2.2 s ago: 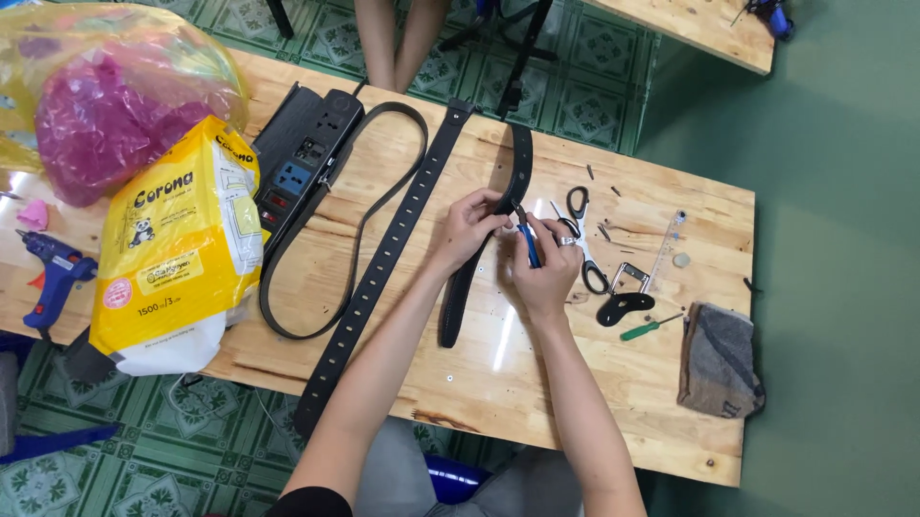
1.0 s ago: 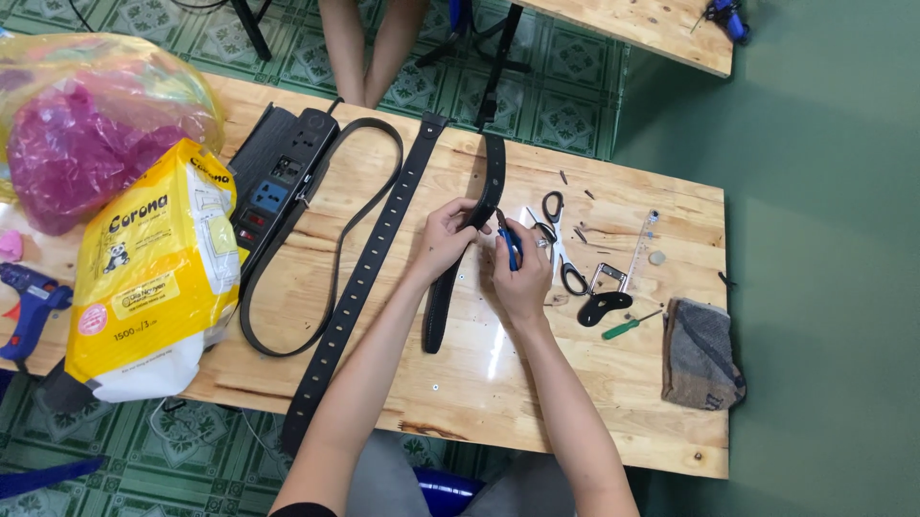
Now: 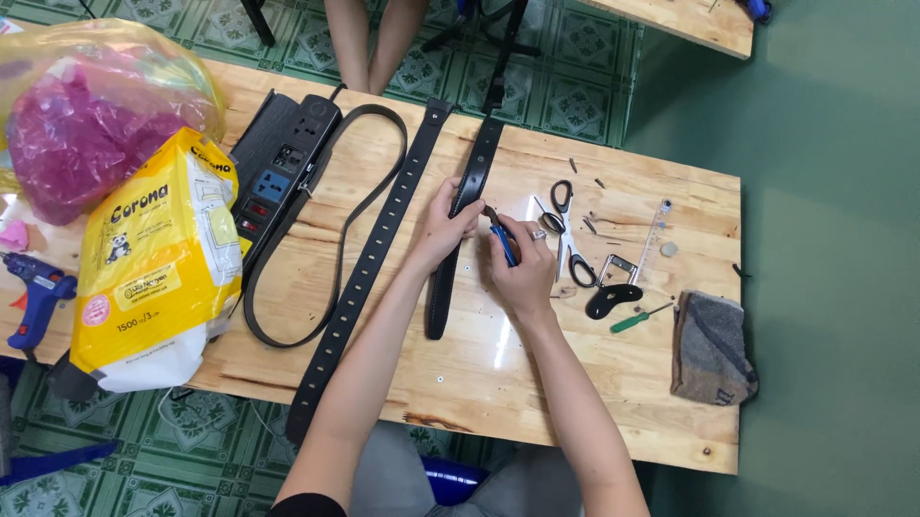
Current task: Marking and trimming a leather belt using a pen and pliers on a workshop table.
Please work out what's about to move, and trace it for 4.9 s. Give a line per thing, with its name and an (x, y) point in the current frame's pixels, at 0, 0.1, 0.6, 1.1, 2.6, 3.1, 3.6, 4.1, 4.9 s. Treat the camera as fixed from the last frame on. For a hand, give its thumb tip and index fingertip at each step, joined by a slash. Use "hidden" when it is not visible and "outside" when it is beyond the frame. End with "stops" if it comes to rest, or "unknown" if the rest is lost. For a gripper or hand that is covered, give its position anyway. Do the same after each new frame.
left hand: (483, 203)/(478, 185) (483, 204)/(476, 186) (483, 210)/(473, 186) (478, 210)/(470, 184) (475, 198)/(473, 178) (483, 205)/(476, 180) (477, 201)/(475, 182) (472, 195)/(475, 188) (469, 187)/(482, 189)

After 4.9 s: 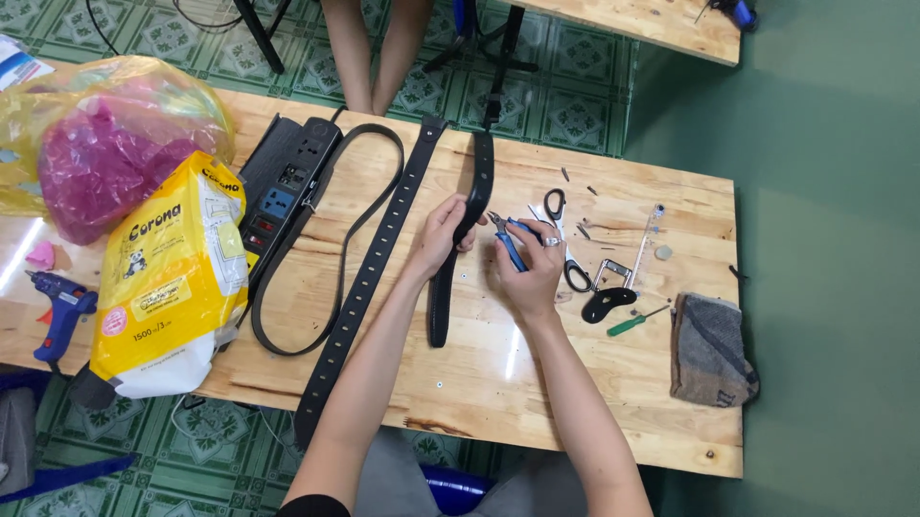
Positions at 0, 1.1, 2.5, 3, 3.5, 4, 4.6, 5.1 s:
left hand: (463, 197)/(475, 199) (480, 215)/(490, 216) (475, 212)/(489, 203) stops

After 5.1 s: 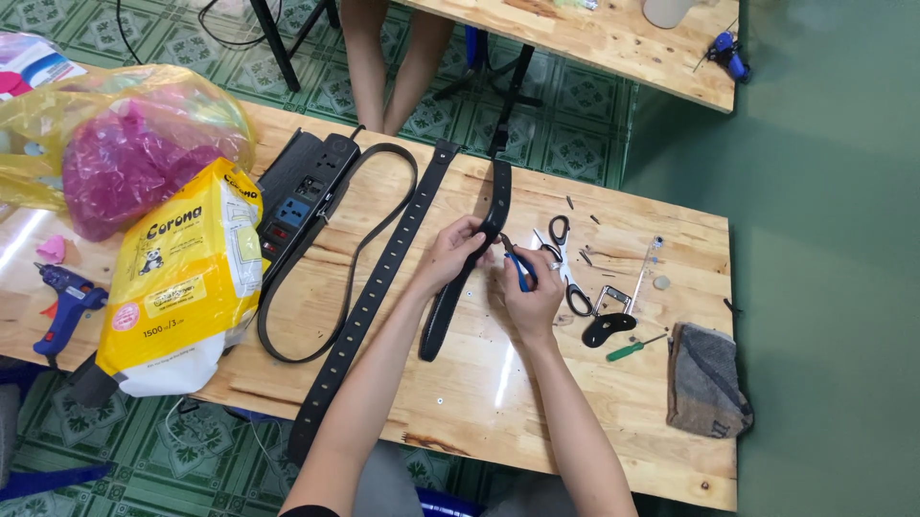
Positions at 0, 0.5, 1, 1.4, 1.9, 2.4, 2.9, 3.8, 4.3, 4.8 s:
solid black leather belt: (487, 231) (479, 236) (479, 237) (470, 234) (478, 237) (480, 235) (488, 233) (496, 236) (463, 233) (456, 280)
blue-handled cutting pliers: (517, 263) (514, 263) (509, 262) (508, 261) (532, 255) (511, 261) (502, 272) (503, 277) (531, 267) (599, 274)
left hand: (488, 235)/(494, 226) (482, 227)/(483, 228) (491, 233)/(493, 236) (491, 238)/(487, 231) (499, 249)/(494, 231) (493, 235)/(493, 234) (491, 234)/(491, 237) (484, 243)/(492, 246) (478, 225)/(481, 232) (466, 281)/(464, 286)
right hand: (509, 260)/(514, 251) (505, 259)/(511, 251) (499, 260)/(508, 247) (495, 264)/(502, 254) (528, 257)/(543, 239) (522, 260)/(518, 241) (521, 264)/(501, 253) (519, 268)/(500, 258) (548, 264)/(537, 245) (585, 277)/(615, 258)

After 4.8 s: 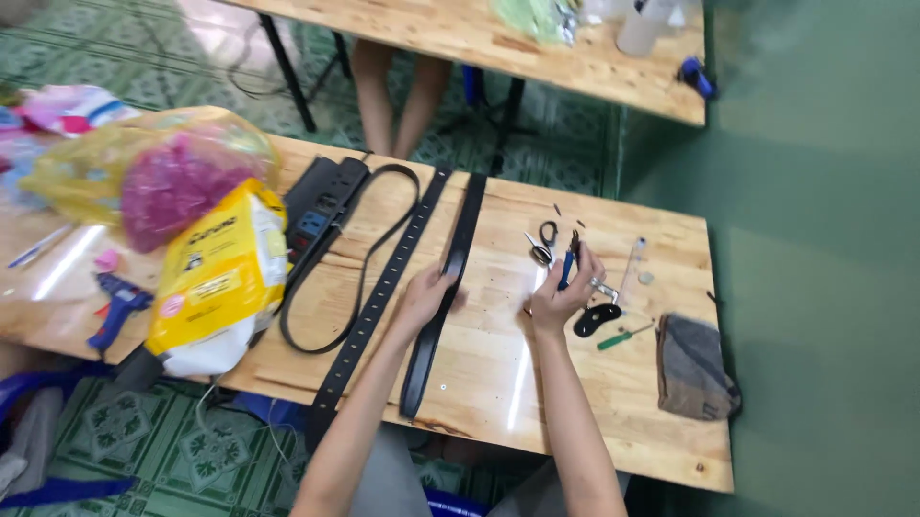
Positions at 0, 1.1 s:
solid black leather belt: (451, 274) (371, 342)
left hand: (460, 275)/(459, 280) outside
right hand: (559, 261)/(583, 243) (572, 273)/(575, 261)

